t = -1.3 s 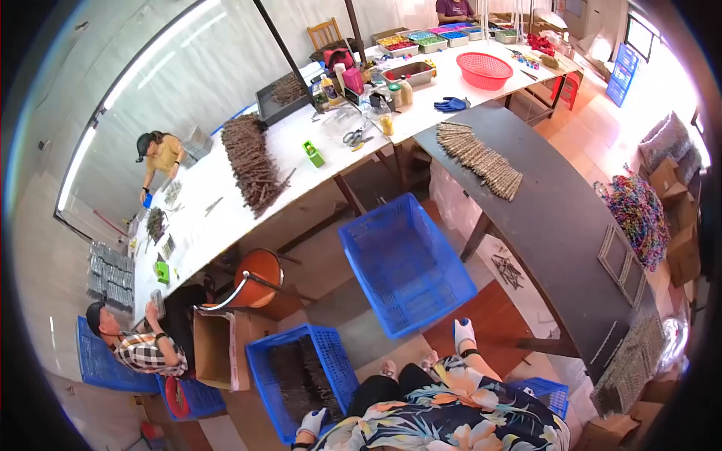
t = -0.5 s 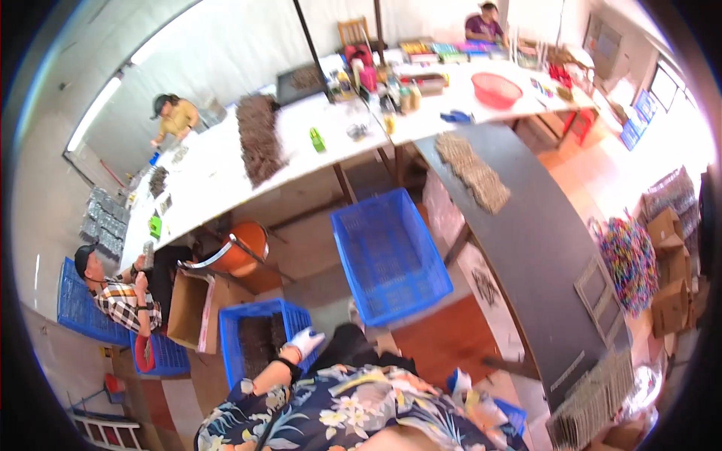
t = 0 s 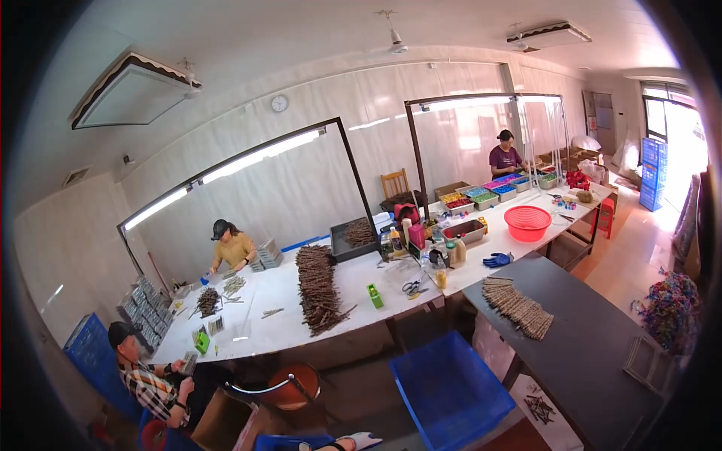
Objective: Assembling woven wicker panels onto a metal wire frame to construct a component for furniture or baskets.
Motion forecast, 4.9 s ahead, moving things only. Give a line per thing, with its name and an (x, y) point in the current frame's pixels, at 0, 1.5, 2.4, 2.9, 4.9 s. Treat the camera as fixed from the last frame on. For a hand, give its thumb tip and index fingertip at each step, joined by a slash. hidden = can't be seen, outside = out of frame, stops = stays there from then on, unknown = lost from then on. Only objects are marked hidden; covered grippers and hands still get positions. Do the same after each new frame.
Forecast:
left hand: (374, 443)/(380, 438) (387, 440)/(379, 431) outside/(490, 449) (533, 411)/(534, 408) (639, 416)/(643, 403)

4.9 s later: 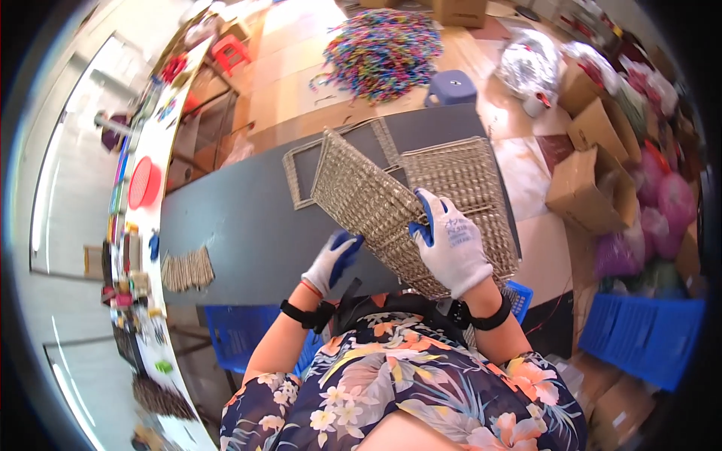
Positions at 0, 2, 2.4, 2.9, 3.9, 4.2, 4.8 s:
bunch of tan slatted panels with frames: (381, 214) (325, 266) (322, 260) (320, 265) (313, 275) (311, 272) (306, 269)
left hand: (356, 258)/(351, 234) (287, 288)/(270, 267) (285, 285)/(276, 271) (281, 286)/(277, 280) (275, 289)/(275, 288) (267, 286)/(265, 286) (265, 285)/(257, 283)
right hand: (415, 228)/(424, 191) (397, 216)/(380, 219) (382, 212)/(367, 216) (388, 215)/(373, 224) (337, 230)/(349, 214) (313, 264)/(311, 242) (315, 263)/(311, 240)

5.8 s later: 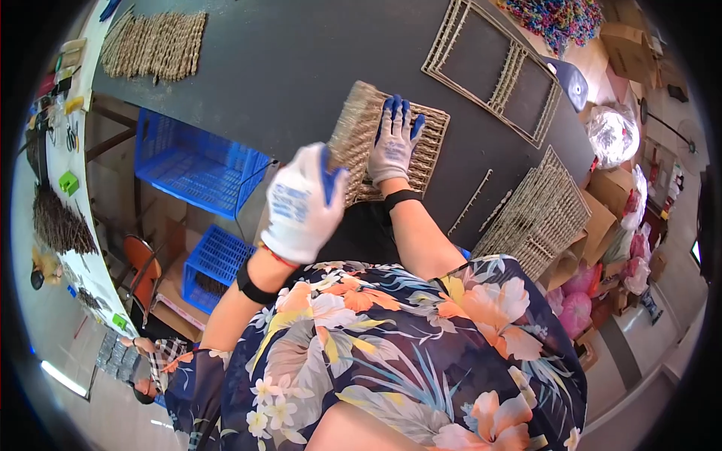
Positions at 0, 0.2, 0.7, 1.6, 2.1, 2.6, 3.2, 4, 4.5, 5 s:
bunch of tan slatted panels with frames: (372, 147) (371, 148) (367, 147) (366, 154) (348, 141) (356, 153) (343, 131) (343, 119) (349, 124) (361, 148)
left hand: (341, 168)/(327, 147) (317, 157)/(304, 145) (308, 160)/(300, 143) (323, 200)/(310, 177) (270, 138)/(259, 125) (305, 207)/(290, 183) (272, 130)/(246, 105) (312, 146)/(325, 135) (364, 138)/(378, 111) (376, 117)/(391, 99)
right hand: (376, 129)/(391, 99) (373, 129)/(387, 99) (367, 129)/(377, 104) (372, 143)/(386, 118) (365, 141)/(384, 118) (361, 128)/(381, 109) (352, 129)/(353, 125) (371, 123)/(341, 119) (366, 136)/(373, 114) (357, 162)/(350, 132)

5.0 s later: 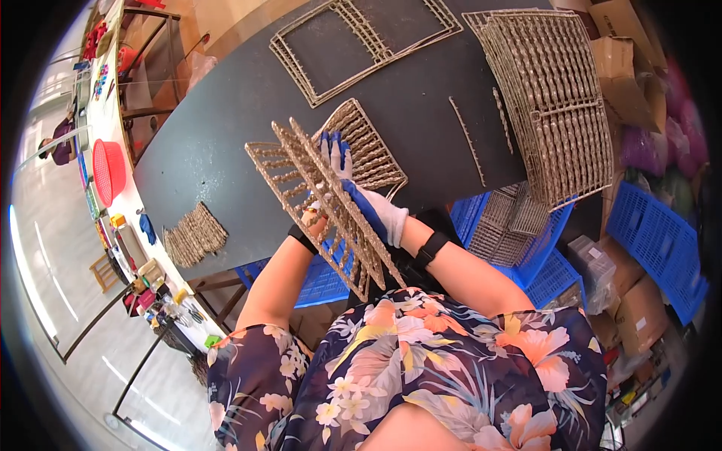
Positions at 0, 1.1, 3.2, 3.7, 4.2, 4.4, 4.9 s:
bunch of tan slatted panels with frames: (333, 197) (455, 143) (353, 180) (354, 168) (300, 191) (308, 183) (312, 192)
bunch of tan twisted sticks: (361, 152) (354, 150) (229, 209) (224, 213) stops
left hand: (342, 159)/(337, 138) (376, 191)/(354, 143) (240, 191)/(212, 203) (247, 189)/(257, 174) (245, 198)/(225, 182) (257, 206)/(267, 213) (270, 221)/(281, 234)
right hand: (335, 210)/(319, 194) (448, 151)/(424, 155) (352, 189)/(338, 206) (365, 152)/(382, 146) (334, 195)/(328, 174) (326, 185)/(314, 169) (379, 150)/(397, 135)

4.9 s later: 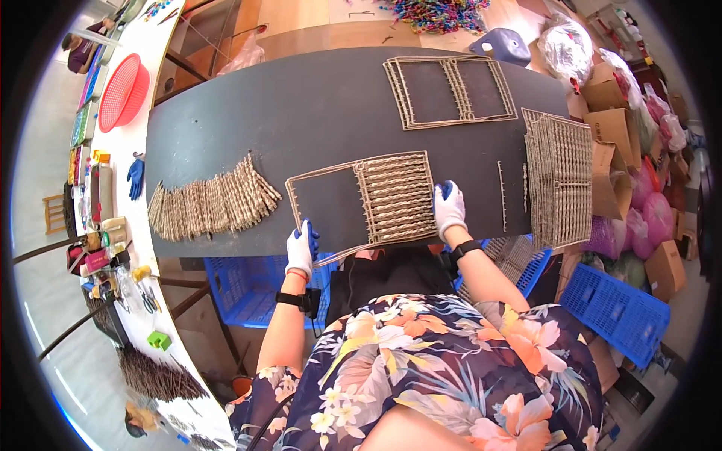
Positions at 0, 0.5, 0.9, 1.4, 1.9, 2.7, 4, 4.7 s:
bunch of tan slatted panels with frames: (363, 203) (364, 203) (372, 203) (370, 204) (369, 209) (375, 214) (366, 210) (370, 207)
left hand: (306, 218)/(313, 235) (306, 221)/(315, 233) (344, 245)/(346, 248) (320, 233)/(323, 241) (313, 231)/(321, 240) (340, 248)/(344, 255) (294, 212)/(307, 228) (335, 214)/(331, 219)
right hand: (433, 185)/(446, 179) (380, 200)/(384, 172) (380, 201)/(383, 173) (379, 198)/(382, 171) (371, 193)/(370, 168) (375, 194)/(370, 177) (374, 192)/(368, 172) (376, 196)/(370, 179)

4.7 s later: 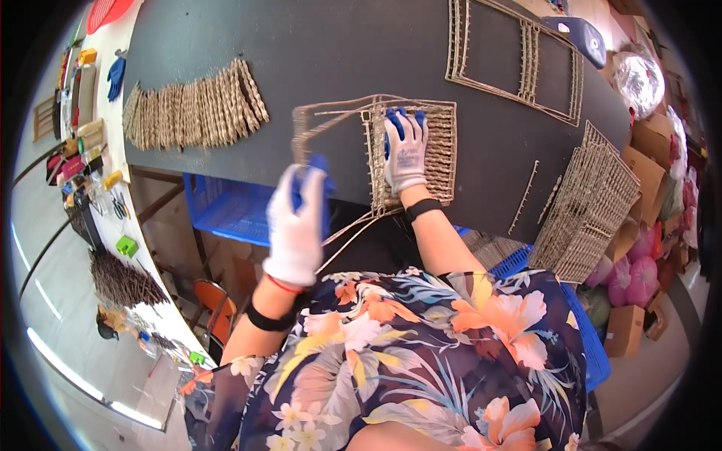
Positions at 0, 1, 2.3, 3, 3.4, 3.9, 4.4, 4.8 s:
bunch of tan slatted panels with frames: (372, 160) (364, 155) (358, 150) (341, 155) (353, 152) (349, 155) (352, 158) (368, 151)
left hand: (322, 172)/(317, 173) (376, 193)/(362, 185) (373, 193)/(353, 179) (379, 273)/(368, 255) (373, 230)/(375, 198) (383, 177)/(376, 151) (379, 144)/(377, 129) (364, 118)/(376, 114)
right hand: (384, 141)/(384, 119) (386, 144)/(394, 118) (365, 125)/(358, 134) (344, 123)/(329, 143) (357, 124)/(346, 145) (367, 126)/(351, 146) (370, 133)/(353, 147) (391, 126)/(370, 144)

